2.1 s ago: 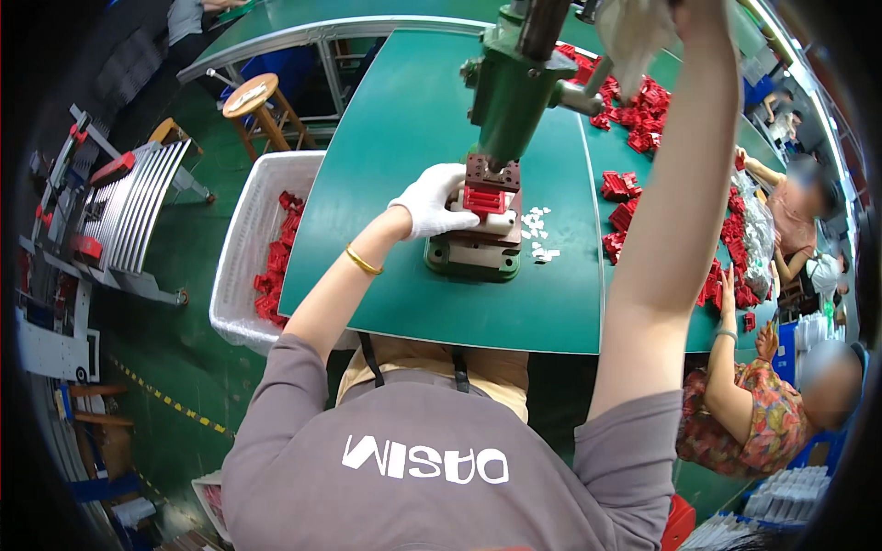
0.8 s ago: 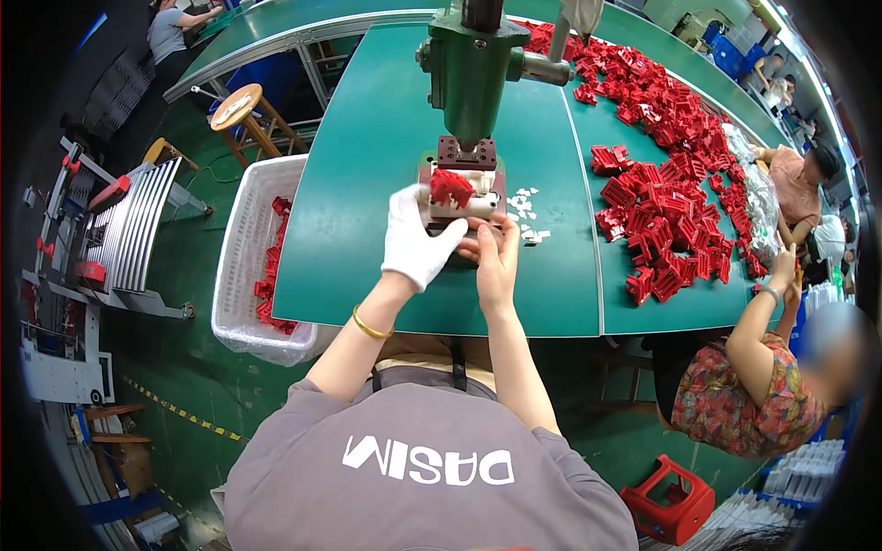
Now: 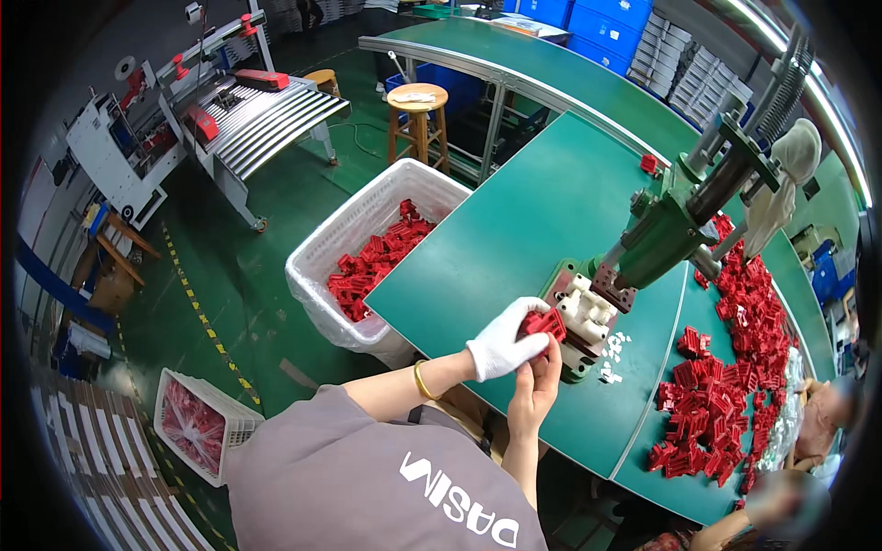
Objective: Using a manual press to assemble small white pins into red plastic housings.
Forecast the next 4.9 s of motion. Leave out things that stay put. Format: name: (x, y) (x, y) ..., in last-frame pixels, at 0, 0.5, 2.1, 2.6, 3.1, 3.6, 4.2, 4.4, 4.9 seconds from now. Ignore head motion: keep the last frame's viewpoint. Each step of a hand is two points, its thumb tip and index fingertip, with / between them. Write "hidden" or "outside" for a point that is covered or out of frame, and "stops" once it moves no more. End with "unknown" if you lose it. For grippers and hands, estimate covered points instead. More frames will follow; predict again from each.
red plastic housing: (543, 326) (514, 337) (497, 318) (495, 319) (456, 314) hidden hidden hidden hidden
left hand: (541, 335)/(542, 306) (497, 316)/(515, 314) (474, 294)/(498, 309) (474, 292)/(498, 309) (441, 303)/(456, 306) (375, 281)/(375, 285) (361, 302)/(357, 306) (359, 302)/(350, 299) (348, 305)/(339, 303)
right hand: (526, 363)/(556, 336) (524, 334)/(530, 322) (530, 321)/(510, 317) (528, 321)/(507, 319) (501, 333)/(490, 328) (474, 356)/(477, 349) (464, 356)/(466, 349) (464, 358)/(466, 352) (464, 364)/(466, 356)

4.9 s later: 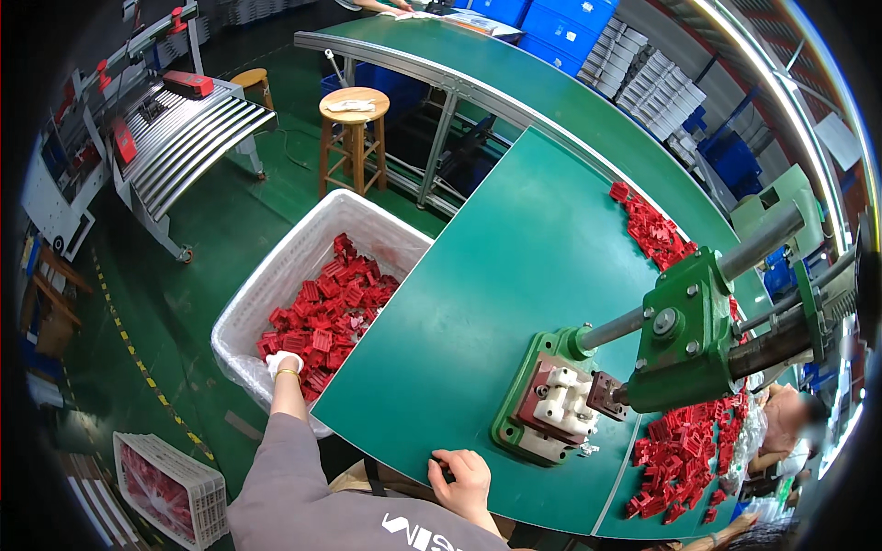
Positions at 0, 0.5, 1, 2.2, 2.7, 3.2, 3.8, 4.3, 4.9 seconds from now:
red plastic housing: hidden hidden hidden (294, 330) (303, 360) (312, 356) (312, 339) hidden hidden
left hand: (288, 361)/(277, 358) (283, 355)/(275, 354) (285, 353)/(279, 355) (270, 331)/(310, 317) (305, 379)/(310, 374) (312, 363)/(320, 349) (309, 341)/(314, 315) (304, 343)/(299, 344) (420, 384)/(428, 375)

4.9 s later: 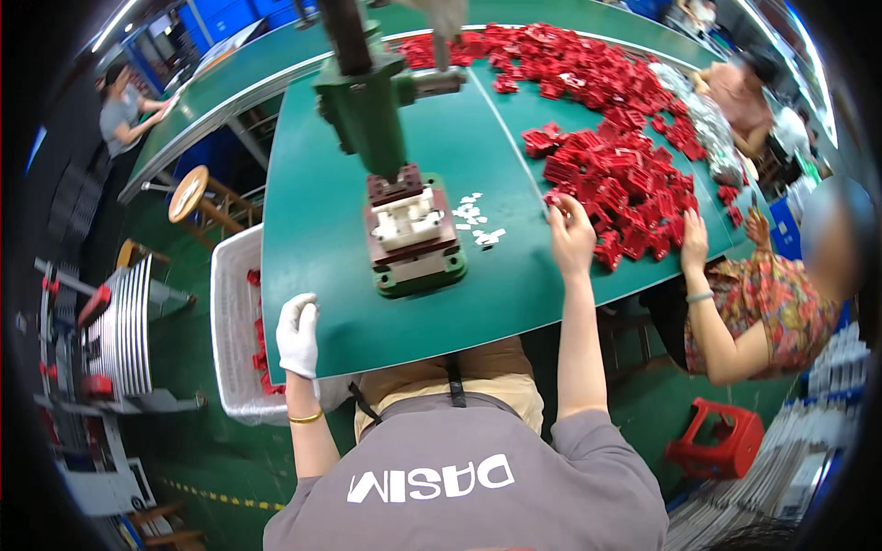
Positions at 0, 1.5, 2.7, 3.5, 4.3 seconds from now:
red plastic housing: (557, 202) (436, 254) (408, 212) stops
cloth-wrapped press lever: (445, 17) (445, 17) (445, 17) (485, 22) (520, 184)
left hand: (309, 307)/(310, 297) (416, 253)/(431, 242) (407, 220)/(397, 188) (404, 249)/(380, 197) (392, 222)/(384, 179)
right hand: (554, 207)/(560, 198) (464, 242)/(448, 229) (453, 284)/(452, 267) outside (578, 238)/(551, 197)

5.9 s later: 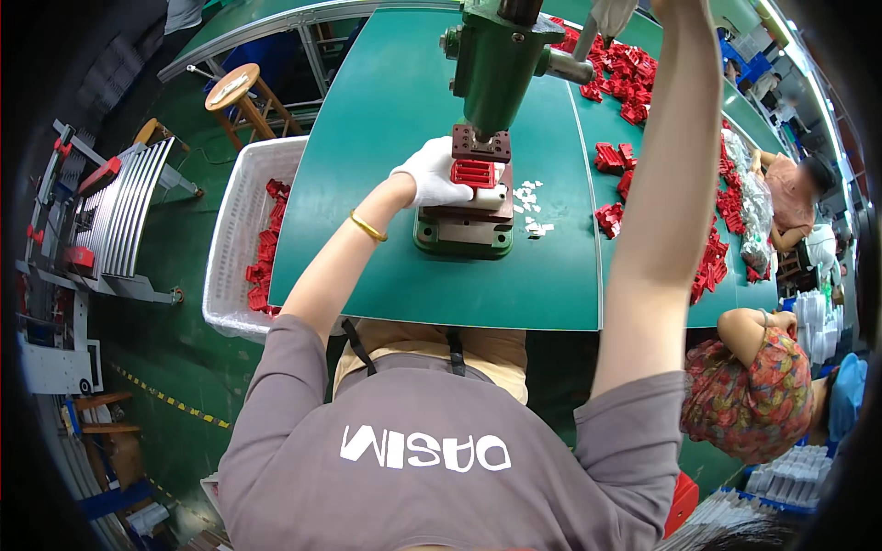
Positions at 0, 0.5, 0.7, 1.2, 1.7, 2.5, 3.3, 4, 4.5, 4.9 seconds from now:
red plastic housing: (474, 174) (370, 181) (352, 207) (210, 272) hidden hidden hidden hidden hidden hidden
red plastic housing: (611, 219) (546, 187) (524, 178) (494, 187) (444, 217) (399, 199) (391, 171) (388, 172) (390, 178) (410, 218)
cloth-wrapped press lever: (613, 17) outside stops
left hand: (471, 189)/(479, 158) (384, 196)/(361, 162) (359, 224)/(336, 182) (221, 271)/(199, 267) (301, 260)/(284, 232) (403, 216)/(375, 184) (381, 184)/(379, 160) (383, 190)/(383, 162) (379, 184)/(374, 166) (398, 212)/(404, 199)
right hand: outside (504, 162)/(513, 150) (514, 187)/(522, 171) (518, 190)/(513, 178) (466, 204)/(445, 199) (425, 214)/(422, 202) (453, 210)/(444, 209) (447, 214)/(438, 213) (441, 213)/(432, 209) (439, 200)/(422, 195)

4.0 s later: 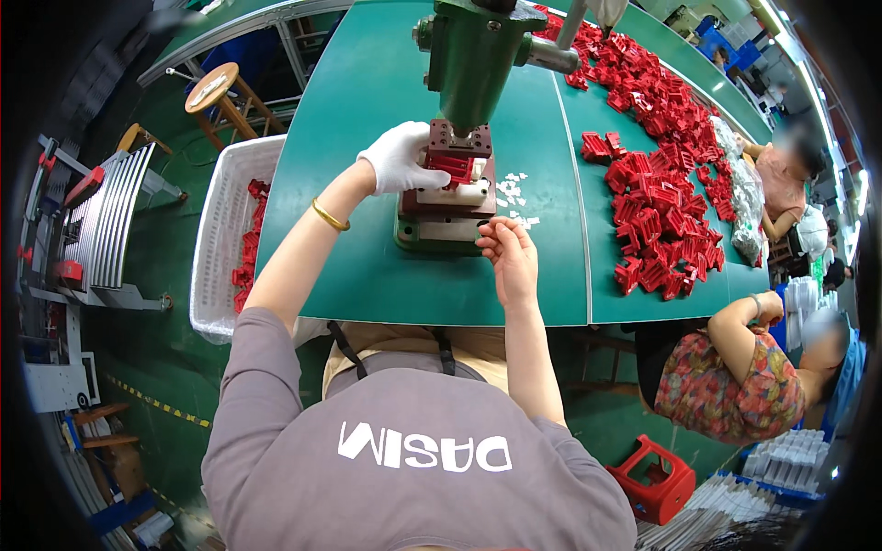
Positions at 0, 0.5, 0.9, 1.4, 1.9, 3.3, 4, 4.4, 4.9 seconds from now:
red plastic housing: (451, 168) (451, 176) (460, 223) (496, 214) (639, 241) (682, 249) hidden hidden hidden
red plastic housing: hidden hidden hidden hidden hidden (670, 216) (646, 224) (645, 219) (510, 227)
left hand: (441, 181)/(451, 149) (439, 174)/(439, 150) (449, 213)/(461, 197) (485, 256)/(471, 194) (466, 331)/(477, 295) (458, 320)/(477, 297) (462, 322)/(481, 298) (466, 326)/(484, 302) (487, 251)/(484, 191)
right hand: (501, 225)/(492, 220) (495, 223)/(488, 214) (496, 211)/(481, 198) (518, 225)/(500, 201) (650, 261)/(649, 236) (705, 295)/(704, 271) (644, 227)/(659, 218) (633, 225)/(655, 208) (507, 245)/(531, 202)

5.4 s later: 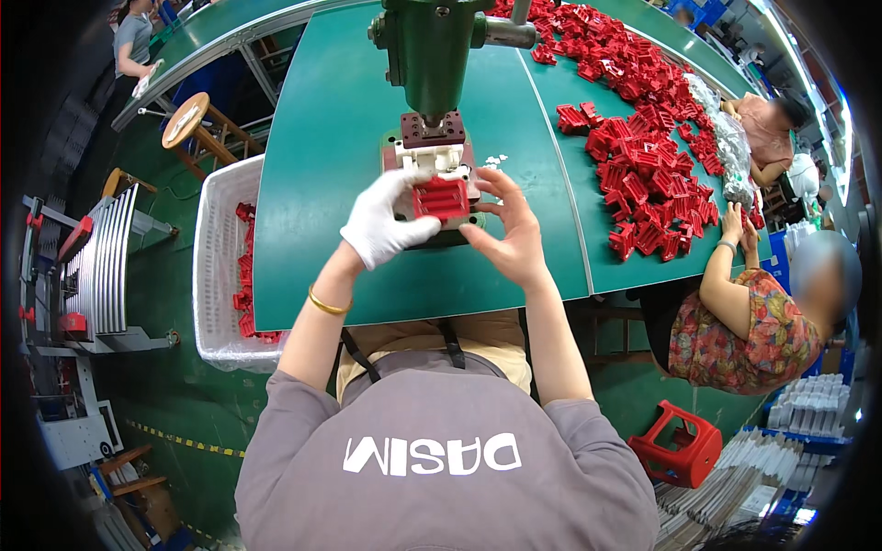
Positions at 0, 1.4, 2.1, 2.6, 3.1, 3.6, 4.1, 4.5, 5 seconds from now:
red plastic housing: (441, 200) (433, 164) (433, 164) (433, 164) (430, 150) (440, 214) (438, 224) (432, 229) (221, 255)
cloth-wrapped press lever: (522, 11) outside (619, 144) outside outside outside hidden hidden hidden
left hand: (433, 221)/(424, 176) (399, 220)/(379, 184) (409, 243)/(398, 214) (413, 214)/(393, 174) (443, 161)/(436, 128) (452, 237)/(427, 186) (445, 255)/(427, 196) (445, 259)/(431, 197) (228, 248)/(220, 240)

